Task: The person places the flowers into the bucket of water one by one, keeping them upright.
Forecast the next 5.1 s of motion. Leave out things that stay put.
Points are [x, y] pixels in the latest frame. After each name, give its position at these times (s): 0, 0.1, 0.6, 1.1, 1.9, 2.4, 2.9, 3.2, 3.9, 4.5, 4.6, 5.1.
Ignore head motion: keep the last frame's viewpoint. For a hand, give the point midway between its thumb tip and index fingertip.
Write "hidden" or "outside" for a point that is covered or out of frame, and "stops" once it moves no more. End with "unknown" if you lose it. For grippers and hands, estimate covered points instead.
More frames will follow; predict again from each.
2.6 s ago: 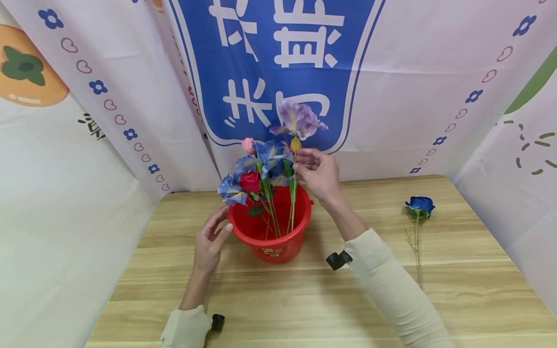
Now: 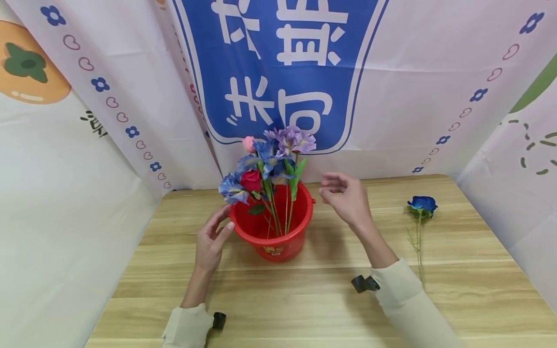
blue rose: [419, 229] [419, 229] [419, 229] [419, 229] [419, 229] [419, 229] [419, 229] [419, 229] [419, 229] [409, 227] [408, 226] [397, 221]
right hand: [313, 184] [320, 186] [338, 196] [355, 200] [379, 206] [395, 210] [406, 212] [409, 214] [412, 222] [406, 226] [405, 225] [398, 220]

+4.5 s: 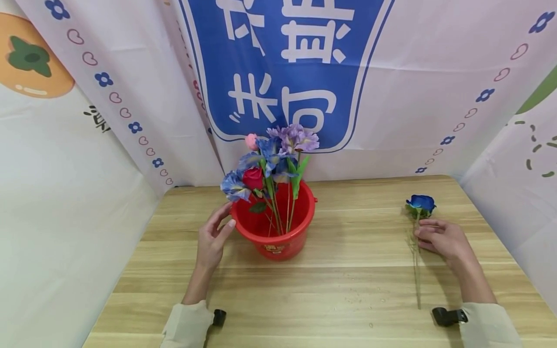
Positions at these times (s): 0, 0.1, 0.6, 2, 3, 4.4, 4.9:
blue rose: [416, 228] [415, 227] [408, 221] [379, 204] [351, 177] [320, 139] [310, 144]
right hand: [408, 227] [407, 226] [401, 221] [371, 201] [342, 175] [313, 140] [303, 146]

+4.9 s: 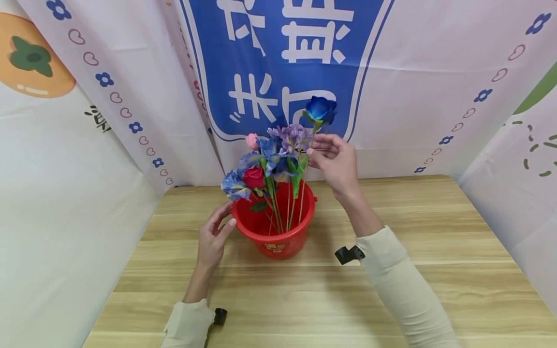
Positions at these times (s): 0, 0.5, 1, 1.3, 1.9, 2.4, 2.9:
blue rose: [311, 144] [300, 161] [293, 173] [294, 173] [298, 178] [301, 179] [305, 182]
right hand: [303, 146] [293, 163] [286, 173] [287, 174] [292, 177] [299, 179] unknown

